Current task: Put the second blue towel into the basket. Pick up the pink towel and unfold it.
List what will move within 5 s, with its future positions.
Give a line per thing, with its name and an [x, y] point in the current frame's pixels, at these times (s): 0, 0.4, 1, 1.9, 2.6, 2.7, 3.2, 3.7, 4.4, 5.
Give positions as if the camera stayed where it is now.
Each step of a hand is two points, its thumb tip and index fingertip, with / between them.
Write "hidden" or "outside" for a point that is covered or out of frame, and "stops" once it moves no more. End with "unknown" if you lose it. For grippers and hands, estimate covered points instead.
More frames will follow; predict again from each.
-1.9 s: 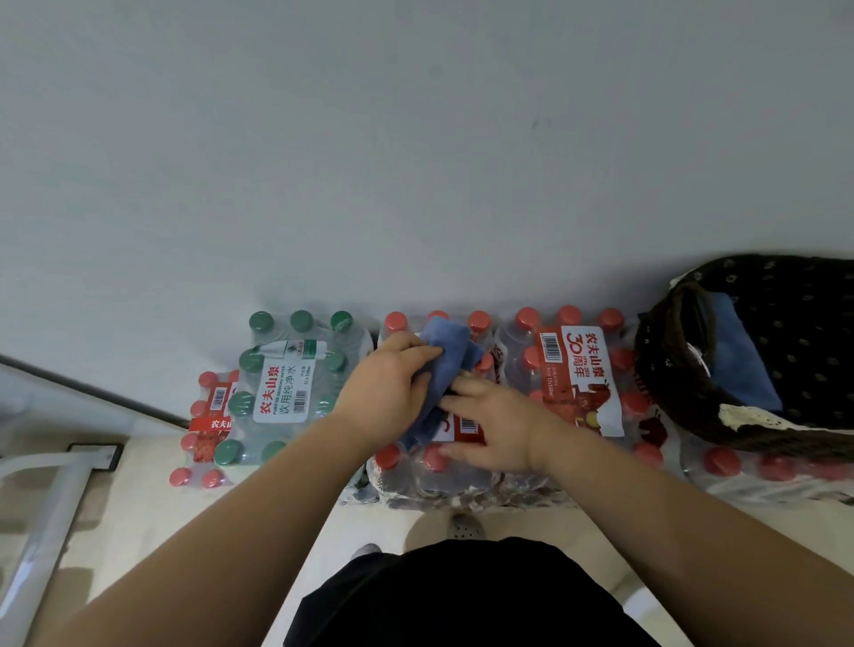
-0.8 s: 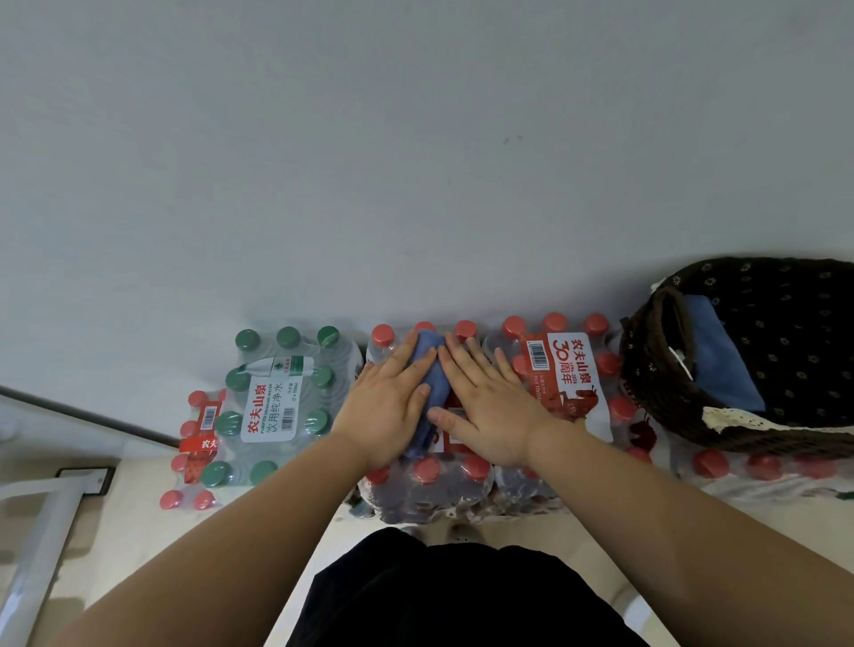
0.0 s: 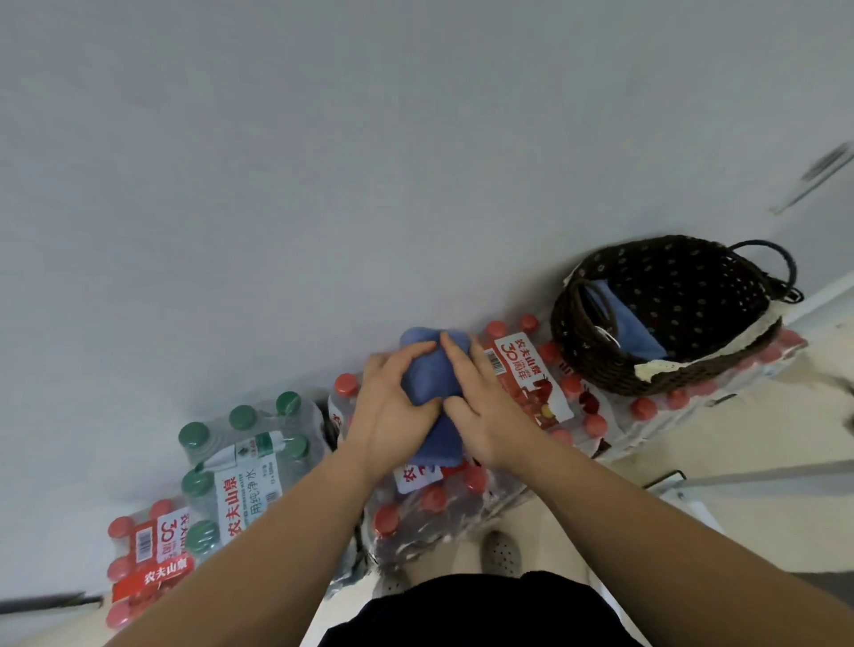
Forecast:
blue towel: [434, 394] [569, 292] [664, 305] [648, 315] [628, 320] [628, 320] [654, 317] [662, 309] stops
left hand: [438, 395]/[432, 342] [593, 288]/[577, 226] [655, 319]/[636, 318] [646, 344]/[618, 291] [647, 339]/[612, 294] [646, 339]/[611, 294] [662, 339]/[626, 290] [720, 367]/[693, 331] outside outside
right hand: [444, 393]/[445, 332] [587, 256]/[580, 215] [669, 277]/[651, 256] [642, 309]/[633, 263] [629, 320]/[613, 281] [629, 320]/[612, 281] [654, 305]/[635, 270] [732, 336]/[720, 309] outside outside

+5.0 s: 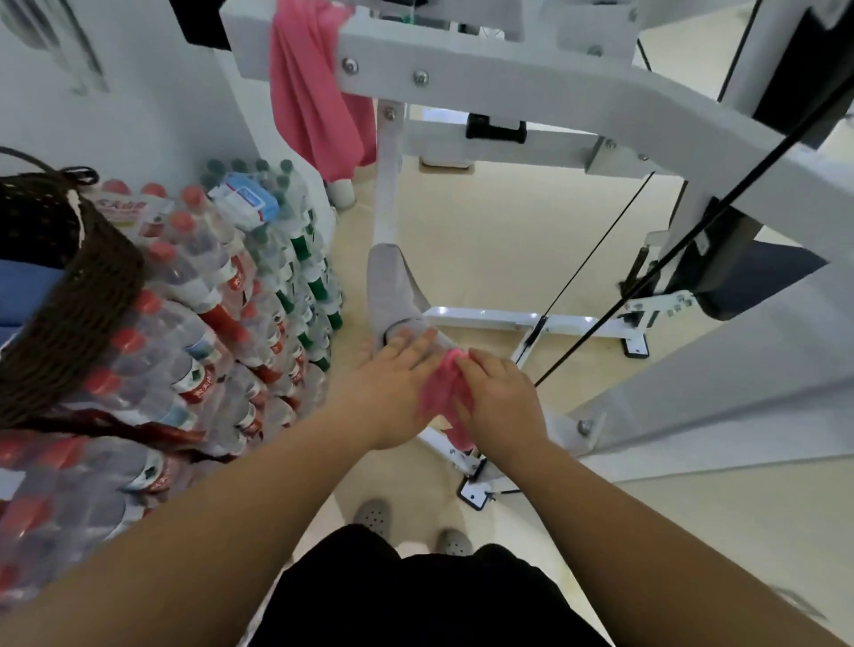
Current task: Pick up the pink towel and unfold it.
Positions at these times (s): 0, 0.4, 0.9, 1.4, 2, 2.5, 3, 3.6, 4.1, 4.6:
pink towel: [448, 394] [454, 396] [478, 408] [467, 373] [389, 397] [299, 584] outside outside outside outside
left hand: [442, 401]/[448, 340] [406, 376]/[418, 312] [388, 350]/[409, 301] [384, 396]/[383, 323] [304, 445]/[315, 447] outside outside unknown
right hand: [453, 400]/[459, 366] [451, 426]/[470, 397] [467, 392]/[470, 391] [383, 316]/[387, 329] [361, 491]/[358, 428] outside outside outside [170, 622]/[169, 620] outside

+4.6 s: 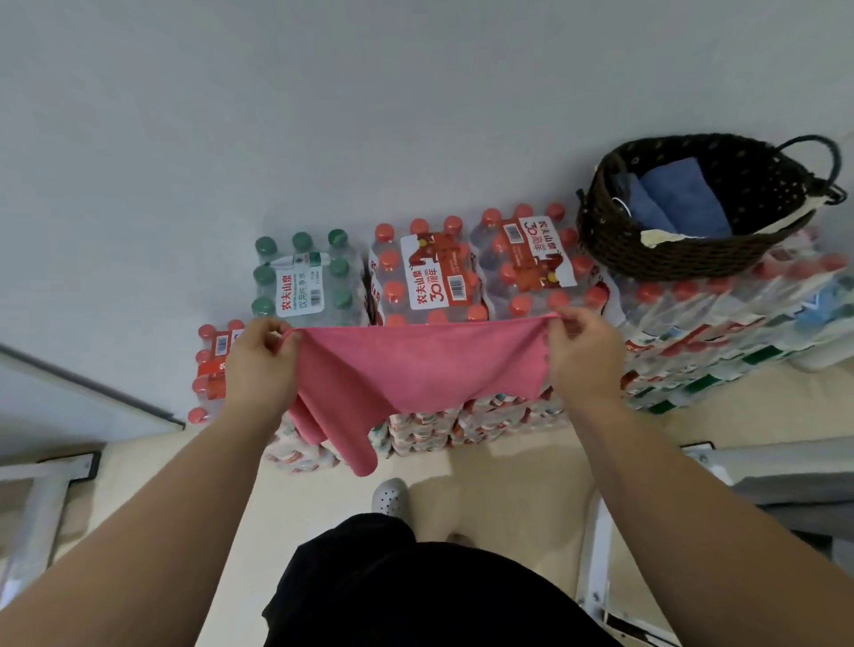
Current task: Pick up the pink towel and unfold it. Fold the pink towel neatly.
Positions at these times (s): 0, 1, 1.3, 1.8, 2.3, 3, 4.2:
pink towel: [414, 371] [410, 276] [422, 274] [437, 269] [452, 272] [418, 268] [393, 261]
left hand: [294, 332]/[296, 335] [345, 210]/[341, 195] [437, 267]/[413, 237] [452, 267]/[429, 228] [339, 290]/[303, 276] [256, 279]/[256, 290] [277, 324]/[278, 313]
right hand: [553, 316]/[548, 314] [500, 210]/[548, 189] [477, 247]/[504, 219] [475, 249]/[493, 211] [406, 255]/[408, 214] [376, 286]/[373, 253] [283, 287]/[278, 273]

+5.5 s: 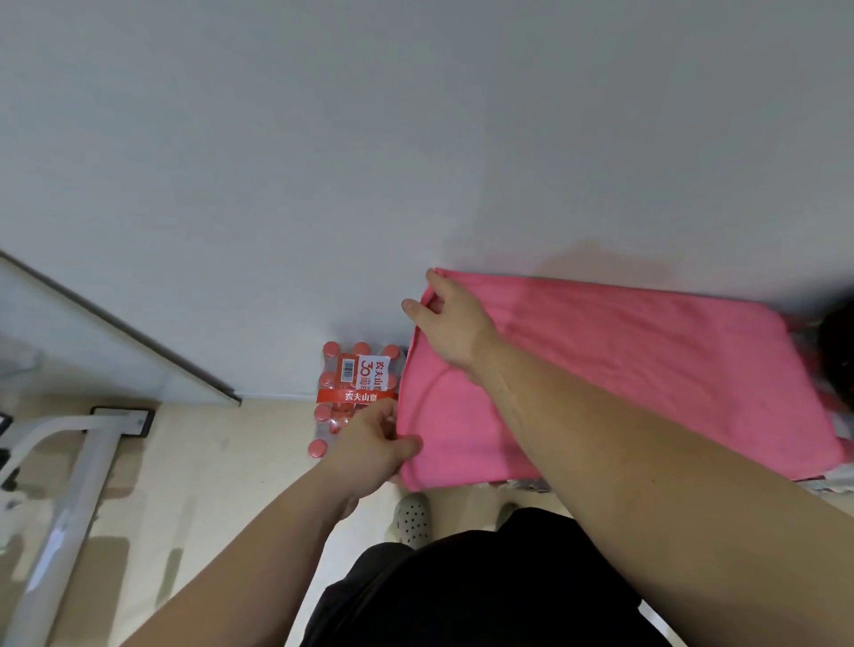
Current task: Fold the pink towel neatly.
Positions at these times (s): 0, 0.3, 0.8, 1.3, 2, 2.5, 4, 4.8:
pink towel: [600, 376] [583, 377] [646, 378] [674, 383] [708, 381] [717, 393] [574, 376] [518, 377]
left hand: [421, 444]/[415, 426] [398, 439]/[396, 394] [586, 453]/[580, 378] [759, 430]/[725, 408] [834, 459]/[791, 393] [643, 419]/[631, 409] [463, 459]/[463, 467] [596, 460]/[574, 425]
right hand: [399, 297]/[429, 271] [400, 286]/[414, 293] [572, 301]/[561, 254] [695, 338]/[669, 317] [759, 348]/[749, 306] [662, 352]/[645, 315] [456, 336]/[483, 279] [606, 362]/[612, 322]

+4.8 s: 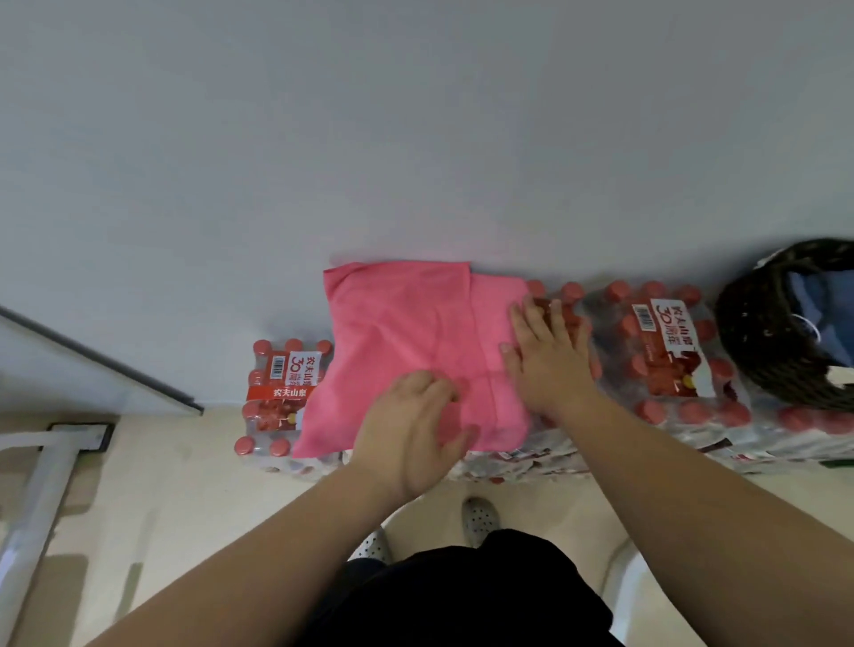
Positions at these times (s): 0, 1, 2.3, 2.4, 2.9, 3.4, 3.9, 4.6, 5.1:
pink towel: [414, 358] [449, 355] [443, 358] [444, 361] [445, 364] [447, 366] [463, 350] [460, 364] [472, 373]
left hand: [474, 431]/[457, 399] [564, 410]/[544, 416] [508, 434]/[509, 433] [501, 436]/[507, 436] [510, 436]/[508, 439] [508, 441]/[511, 442] [549, 426]/[547, 425] [465, 393]/[432, 360] [463, 401]/[432, 369]
right hand: [505, 340]/[515, 301] [520, 332]/[514, 287] [483, 326]/[484, 308] [486, 335]/[491, 313] [483, 331]/[483, 331] [492, 339]/[475, 326] [517, 302]/[502, 252] [478, 359]/[480, 307] [515, 390]/[515, 333]

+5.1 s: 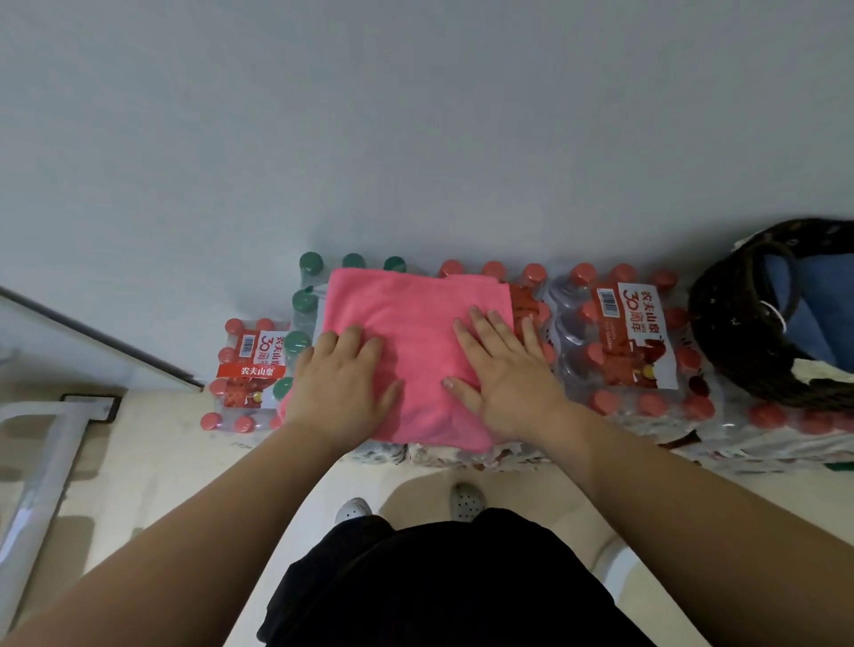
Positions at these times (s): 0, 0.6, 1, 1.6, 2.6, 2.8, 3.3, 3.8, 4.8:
pink towel: [411, 355] [409, 368] [417, 372] [452, 387] [341, 617] [333, 614] [368, 508] [412, 375] [409, 327]
left hand: [398, 383]/[374, 350] [345, 311]/[333, 284] [355, 323]/[341, 328] [350, 338]/[352, 341] [190, 528]/[184, 526] [194, 523]/[163, 523] [240, 407]/[250, 407] [309, 290]/[314, 278] [296, 316]/[297, 308]
right hand: [448, 374]/[461, 315] [453, 287]/[449, 276] [479, 301]/[481, 297] [560, 329]/[549, 322] [545, 588]/[562, 594] [538, 598]/[553, 603] [528, 468]/[514, 463] [528, 312]/[524, 305] [520, 336]/[517, 322]

